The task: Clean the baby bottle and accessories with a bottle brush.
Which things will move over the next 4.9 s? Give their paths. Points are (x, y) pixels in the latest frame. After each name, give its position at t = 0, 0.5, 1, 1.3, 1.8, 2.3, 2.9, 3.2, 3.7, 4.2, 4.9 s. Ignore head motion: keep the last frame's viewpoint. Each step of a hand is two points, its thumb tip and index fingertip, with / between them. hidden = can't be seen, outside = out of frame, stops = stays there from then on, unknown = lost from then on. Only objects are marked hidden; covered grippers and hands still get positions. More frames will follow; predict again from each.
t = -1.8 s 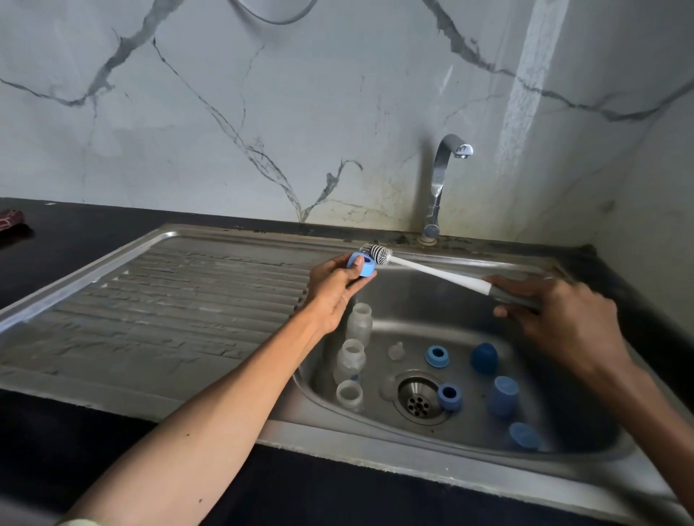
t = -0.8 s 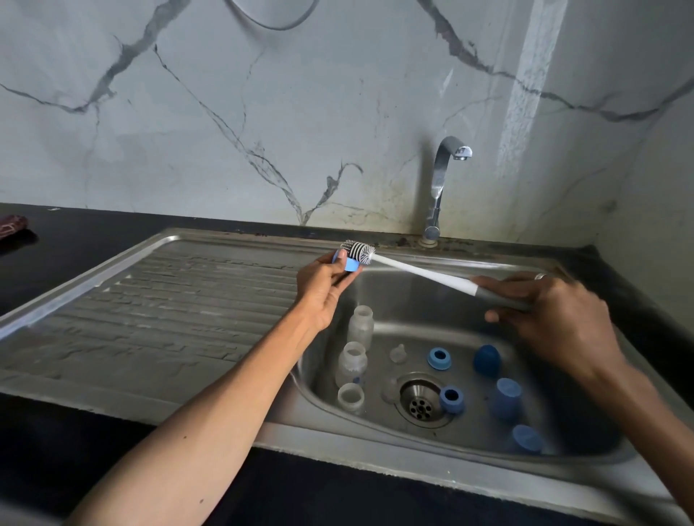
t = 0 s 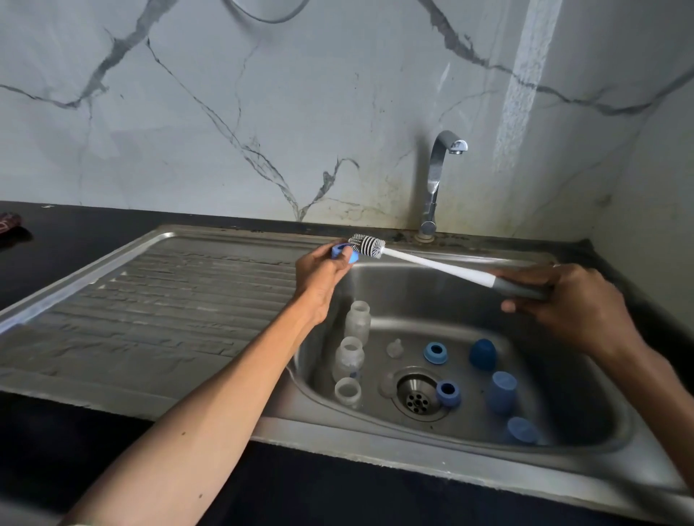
white and grey bottle brush: (477, 277) (498, 279) (495, 290) (493, 292) (498, 290) (503, 289) (504, 289) (521, 278) (518, 290) (497, 285) (497, 294)
blue bottle screw ring: (346, 253) (382, 276) (442, 387) (456, 422) (457, 432) stops
light blue bottle cap: (520, 432) (520, 432) (520, 432) (520, 432) (520, 432) (520, 432) (521, 434) (506, 361) (361, 266) (379, 274) (367, 267)
left hand: (350, 256)/(348, 243) (393, 289)/(383, 268) (445, 402)/(449, 386) (452, 436)/(465, 417) (455, 438)/(474, 426) (490, 417)/(495, 393) (512, 430)/(544, 418) (502, 374)/(513, 347) (348, 270)/(353, 259) (366, 274)/(374, 264) (355, 266)/(363, 256)
right hand: (502, 311)/(500, 271) (523, 309)/(520, 273) (520, 313)/(513, 280) (517, 311)/(509, 278) (524, 310)/(513, 277) (527, 309)/(519, 276) (529, 310)/(520, 278) (541, 300)/(540, 271) (547, 306)/(535, 287) (527, 295)/(516, 278) (528, 306)/(511, 295)

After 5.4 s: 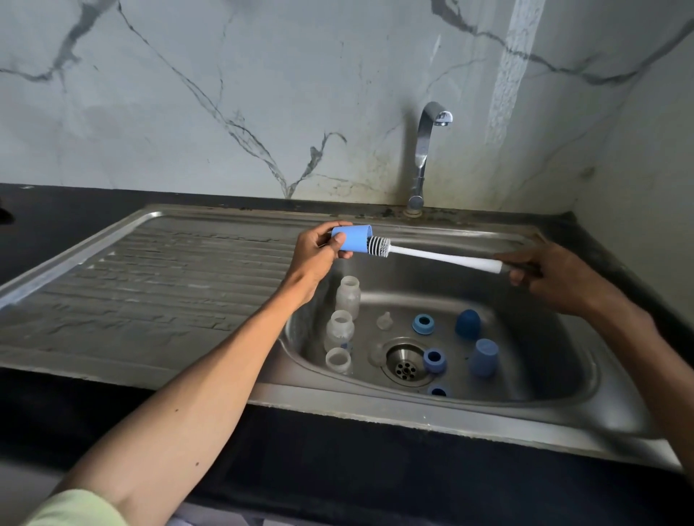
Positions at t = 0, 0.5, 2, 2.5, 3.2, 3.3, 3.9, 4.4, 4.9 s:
white and grey bottle brush: (486, 265) (490, 266) (462, 255) (481, 260) (496, 255) (510, 253) (511, 253) (491, 256) (502, 253)
light blue bottle cap: (352, 239) (346, 236) (368, 238) (354, 220) (372, 265) (367, 257) (360, 251) (373, 263) (374, 248)
left hand: (340, 240)/(348, 229) (335, 238)/(342, 226) (357, 235)/(358, 214) (345, 222)/(343, 198) (381, 270)/(375, 216) (377, 265)/(368, 214) (377, 267)/(376, 238) (385, 280)/(372, 249) (386, 272)/(371, 228)
right hand: (516, 275)/(499, 270) (519, 279)/(500, 271) (483, 272)/(473, 263) (500, 277)/(489, 275) (523, 274)/(511, 251) (535, 272)/(523, 248) (540, 269)/(524, 245) (521, 271)/(503, 248) (529, 270)/(514, 246)

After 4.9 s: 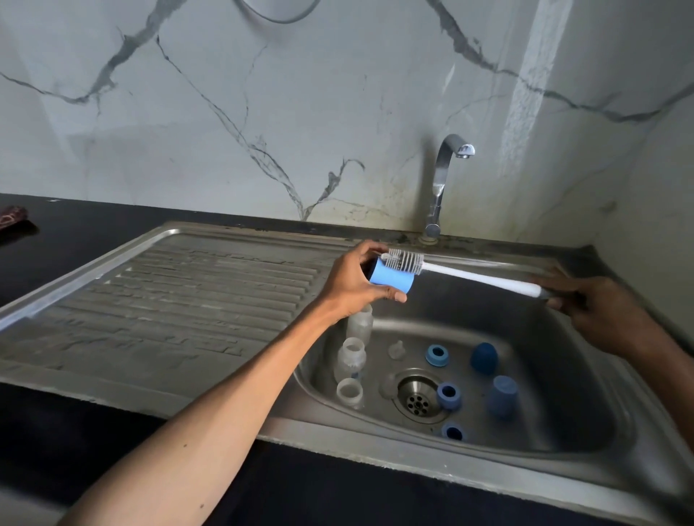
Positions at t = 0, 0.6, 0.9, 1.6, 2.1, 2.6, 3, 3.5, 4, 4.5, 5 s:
white and grey bottle brush: (524, 287) (519, 284) (516, 282) (501, 279) (523, 281) (497, 286) (493, 284) (512, 288) (517, 279) (512, 287) (516, 294)
light blue bottle cap: (391, 277) (396, 275) (390, 271) (377, 254) (362, 245) (364, 247) (371, 253) (365, 244) (410, 283) (513, 408) (528, 439)
left hand: (404, 301)/(389, 256) (407, 301)/(394, 249) (406, 292)/(394, 254) (389, 259)/(388, 256) (371, 244)/(365, 237) (355, 245)/(372, 249) (369, 258)/(376, 254) (364, 248)/(368, 246) (415, 289)/(410, 271) (510, 430)/(505, 406) (506, 448)/(527, 437)
right hand: (553, 307)/(537, 280) (547, 303)/(532, 282) (542, 301)/(529, 282) (529, 298)/(519, 277) (551, 300)/(534, 274) (522, 303)/(511, 282) (522, 307)/(509, 282) (541, 304)/(524, 284) (543, 297)/(531, 276) (537, 303)/(522, 289) (542, 304)/(522, 290)

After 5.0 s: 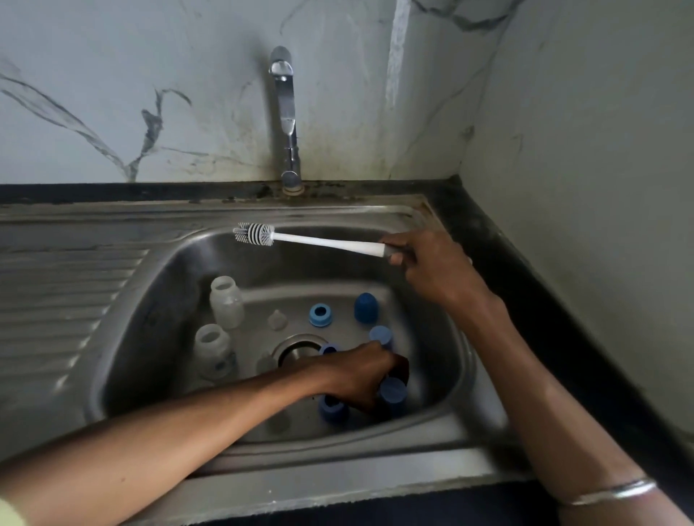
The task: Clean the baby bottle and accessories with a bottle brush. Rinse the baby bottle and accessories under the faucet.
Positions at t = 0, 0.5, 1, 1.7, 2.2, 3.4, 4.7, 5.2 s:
white and grey bottle brush: (370, 248) (371, 253) (381, 239) (417, 243) (494, 291) (521, 297) stops
left hand: (378, 403)/(397, 386) (376, 396)/(400, 387) (362, 340)/(372, 320) (231, 285)/(225, 249) (268, 289)/(262, 247) (243, 266)/(235, 243) (232, 249)/(223, 217) (212, 256)/(222, 227)
right hand: (396, 255)/(378, 242) (396, 258)/(379, 241) (403, 248)/(389, 235) (425, 266)/(426, 263) (517, 317)/(513, 333) (453, 276)/(447, 258) (293, 197)/(267, 171) (327, 210)/(299, 186)

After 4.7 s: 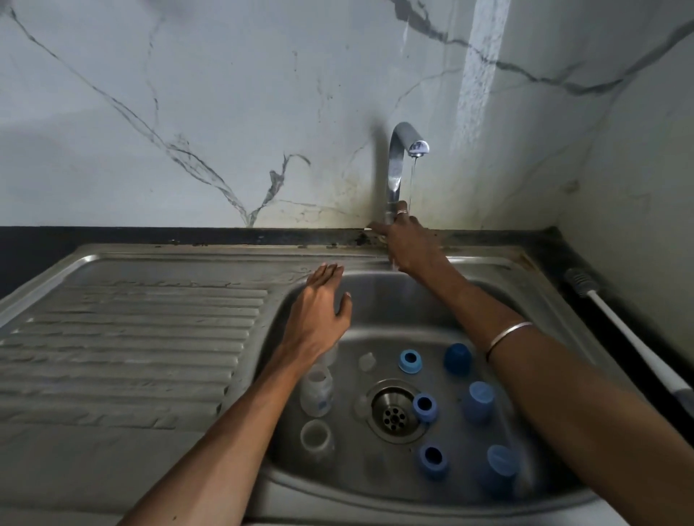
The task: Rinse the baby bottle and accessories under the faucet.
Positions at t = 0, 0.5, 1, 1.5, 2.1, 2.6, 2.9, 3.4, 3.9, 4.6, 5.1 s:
clear baby bottle: (329, 354) (329, 354) (329, 354) (325, 343) (378, 310) (406, 296) (413, 294) (412, 286) (412, 283) (420, 287) (409, 283)
left hand: (344, 295)/(336, 265) (326, 300)/(334, 274) (325, 325)/(324, 301) (321, 337)/(328, 320) (382, 312)/(371, 288) (398, 292)/(385, 273) (395, 281)/(395, 281) (388, 272)/(391, 275) (387, 276)/(389, 269) (399, 279)/(392, 264) (386, 273)/(392, 270)
right hand: (395, 247)/(372, 223) (428, 261)/(402, 237) (416, 326)/(409, 324) (425, 348)/(413, 340) (431, 320)/(421, 298) (419, 319)/(419, 285) (422, 303)/(426, 284) (426, 296)/(422, 286) (428, 289)/(423, 283) (434, 286)/(431, 280) (420, 283)/(429, 267)

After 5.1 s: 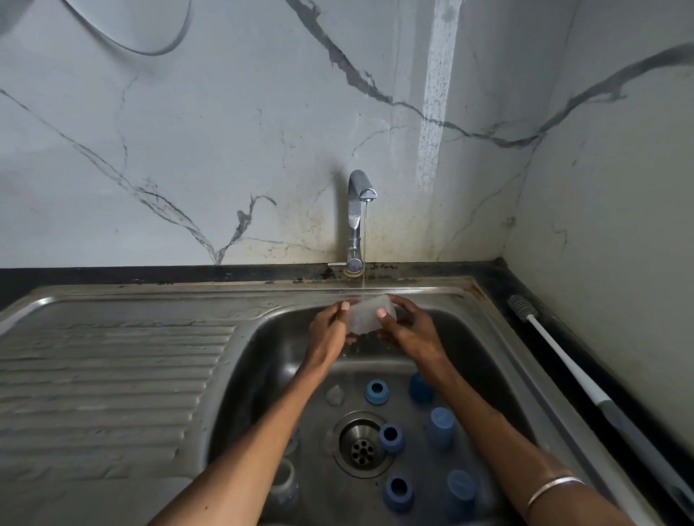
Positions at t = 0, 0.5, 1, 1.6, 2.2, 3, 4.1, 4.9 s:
clear baby bottle: (368, 314) (364, 315) (365, 316) (356, 311) (368, 310) (366, 317) (364, 322) (357, 331)
left hand: (347, 306)/(354, 302) (368, 317)/(363, 312) (363, 308)/(358, 301) (344, 304)/(341, 300) (355, 323)/(369, 319) (371, 318)/(365, 300) (338, 303)/(352, 314) (333, 301)/(348, 313)
right hand: (379, 314)/(387, 298) (367, 327)/(376, 297) (362, 332)/(375, 308) (374, 322)/(378, 303) (358, 328)/(377, 293) (358, 333)/(372, 303) (359, 345)/(372, 316) (357, 358)/(365, 326)

